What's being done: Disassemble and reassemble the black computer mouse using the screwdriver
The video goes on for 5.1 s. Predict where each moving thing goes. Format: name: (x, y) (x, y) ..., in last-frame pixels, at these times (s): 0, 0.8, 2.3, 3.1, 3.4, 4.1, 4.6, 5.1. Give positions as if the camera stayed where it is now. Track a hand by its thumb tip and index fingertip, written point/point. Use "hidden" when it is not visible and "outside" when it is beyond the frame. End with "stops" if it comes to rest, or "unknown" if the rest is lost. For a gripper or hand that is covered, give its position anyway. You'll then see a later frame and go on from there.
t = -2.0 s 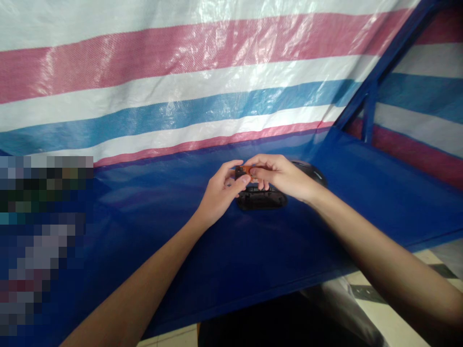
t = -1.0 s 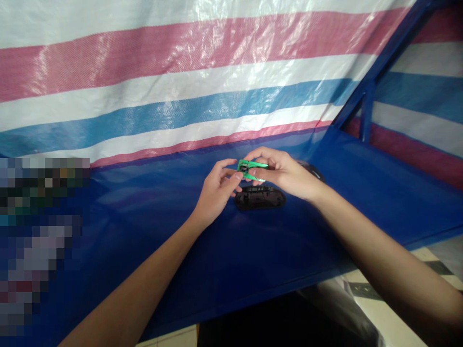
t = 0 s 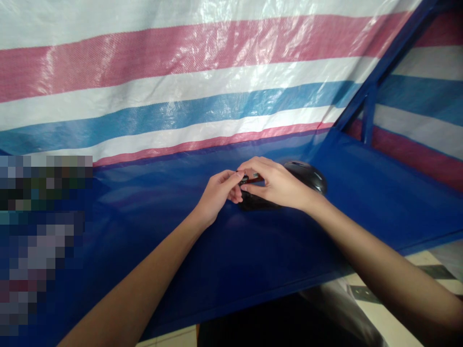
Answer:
small mouse circuit board: (252, 179) (261, 171) (252, 194) (251, 195) (254, 195) (255, 198) stops
black mouse top shell: (305, 175) (305, 175) (305, 175) (305, 175) (305, 175) (305, 175) (296, 169) (287, 164)
left hand: (244, 172)/(242, 184) (252, 199)/(254, 197) (239, 197)/(248, 184) (239, 195)/(247, 184) (239, 195)/(248, 185) (250, 197)/(251, 188) (249, 191)/(249, 197) (250, 191)/(251, 192)
right hand: (244, 187)/(238, 176) (252, 178)/(250, 173) (247, 202)/(250, 198) (246, 201)/(250, 200) (250, 201)/(250, 202) (254, 198)/(254, 202) (283, 171)/(284, 163) (275, 172)/(271, 160)

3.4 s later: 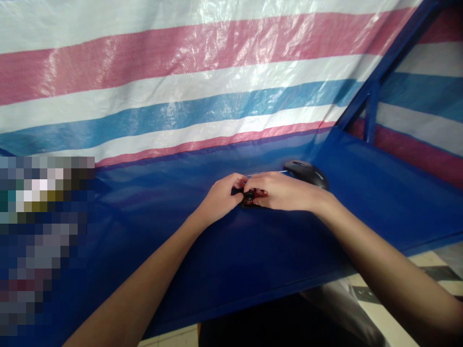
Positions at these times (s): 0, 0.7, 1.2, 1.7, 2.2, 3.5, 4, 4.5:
black mouse base: (253, 200) (255, 201) (264, 198) (264, 198) (253, 205) (254, 206) (253, 202) (249, 205)
black mouse top shell: (306, 173) (306, 173) (297, 168) (288, 164) (259, 197) (257, 198) (254, 194) (251, 195)
left hand: (240, 195)/(249, 185) (251, 196)/(252, 188) (250, 191)/(250, 196) (251, 190)/(252, 191) (235, 181)/(241, 179) (238, 182)/(244, 183) (237, 172)/(247, 176) (235, 175)/(248, 178)
right hand: (251, 201)/(251, 202) (254, 197)/(255, 201) (284, 171)/(285, 163) (276, 172)/(272, 159) (258, 207)/(241, 192) (260, 211)/(239, 194) (256, 206)/(236, 186) (247, 210)/(232, 185)

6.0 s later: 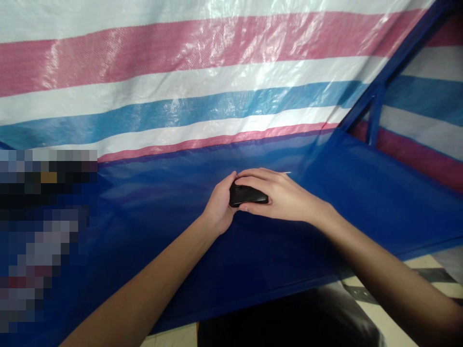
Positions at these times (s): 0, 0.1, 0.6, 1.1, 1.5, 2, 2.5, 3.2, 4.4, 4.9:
left hand: (237, 172)/(244, 178) (237, 173)/(244, 178) (233, 173)/(239, 179) (231, 171)/(235, 177) (229, 171)/(236, 177) (234, 173)/(237, 178) (236, 173)/(239, 178) stops
right hand: (244, 205)/(234, 187) (243, 205)/(234, 186) (246, 204)/(237, 177) (245, 199)/(239, 176) (245, 199)/(240, 178) (245, 201)/(236, 179) (246, 201)/(238, 180) stops

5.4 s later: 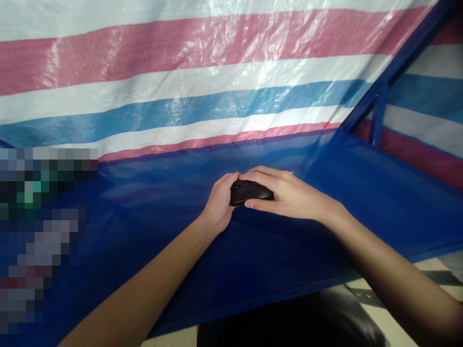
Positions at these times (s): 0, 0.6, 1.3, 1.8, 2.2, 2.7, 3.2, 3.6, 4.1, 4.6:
black mouse base: (249, 200) (249, 200) (251, 196) (251, 196) (250, 196) (251, 197) (249, 192) (251, 191) (250, 193) (256, 188)
black mouse top shell: (252, 191) (253, 191) (252, 187) (252, 187) (251, 187) (251, 188) (249, 180) (250, 180) (249, 181) (255, 176)
left hand: (241, 174)/(243, 180) (242, 173)/(243, 180) (234, 171)/(245, 175) (233, 172)/(243, 176) (233, 171)/(244, 175) (234, 173)/(242, 176) (225, 169)/(236, 171) (227, 169)/(239, 170) (226, 169)/(239, 171) (232, 166)/(244, 169)
right hand: (248, 203)/(238, 182) (249, 204)/(239, 183) (252, 202)/(239, 177) (250, 202)/(239, 176) (250, 201)/(238, 176) (249, 202)/(238, 178) (257, 158)/(253, 175) (259, 157)/(252, 168) (260, 161)/(251, 173) (268, 155)/(261, 156)

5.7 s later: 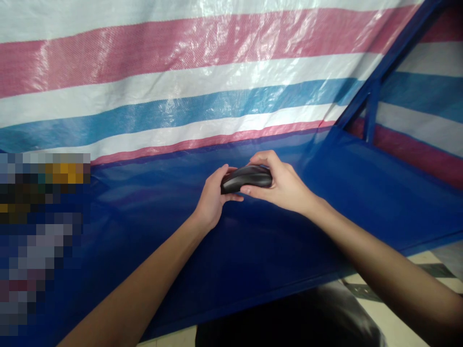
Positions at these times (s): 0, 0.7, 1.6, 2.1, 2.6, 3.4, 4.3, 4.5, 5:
black mouse base: (247, 184) (263, 197) (258, 211) (247, 203) (247, 203) (247, 204) (250, 211) stops
small clear-handled screwdriver: hidden (252, 175) (252, 175) (252, 175) (252, 175) (252, 175) (252, 175) (262, 175) (261, 174)
left hand: (229, 166)/(238, 171) (256, 179)/(278, 188) (255, 178)/(271, 193) (243, 170)/(268, 182) (240, 173)/(270, 183) (256, 181)/(256, 176) (261, 187)/(259, 185) stops
right hand: (244, 189)/(250, 164) (275, 147)/(260, 153) (258, 163)/(243, 160) (255, 167)/(246, 162) (257, 171)/(247, 158) (259, 161)/(256, 163) (282, 177)/(272, 172) (291, 176)/(276, 176) (294, 176)/(285, 179)

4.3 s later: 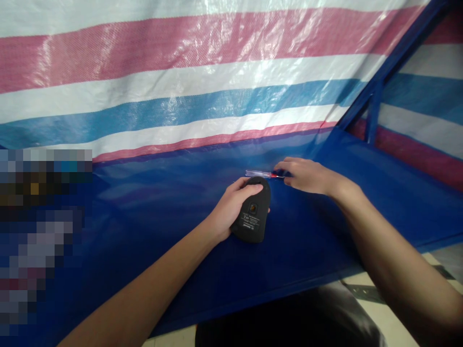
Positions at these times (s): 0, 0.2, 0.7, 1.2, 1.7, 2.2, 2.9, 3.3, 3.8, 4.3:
black mouse base: (252, 210) (251, 210) (251, 211) (257, 218) (261, 278) (261, 276) (262, 276) (263, 276) (264, 258) (249, 217)
left hand: (263, 186)/(261, 185) (263, 186)/(261, 185) (264, 187)/(261, 185) (272, 196)/(270, 190) (297, 290)/(299, 279) (298, 286)/(297, 274) (299, 285)/(298, 273) (299, 285)/(298, 272) (296, 248)/(295, 239) (264, 186)/(264, 187)
right hand: (284, 177)/(273, 172) (293, 176)/(278, 176) (296, 176)/(286, 179) (291, 174)/(280, 174) (266, 174)/(261, 169) (238, 188)/(232, 188) (244, 187)/(236, 191) (242, 185)/(240, 191) (241, 184)/(241, 190) (257, 168)/(257, 172)

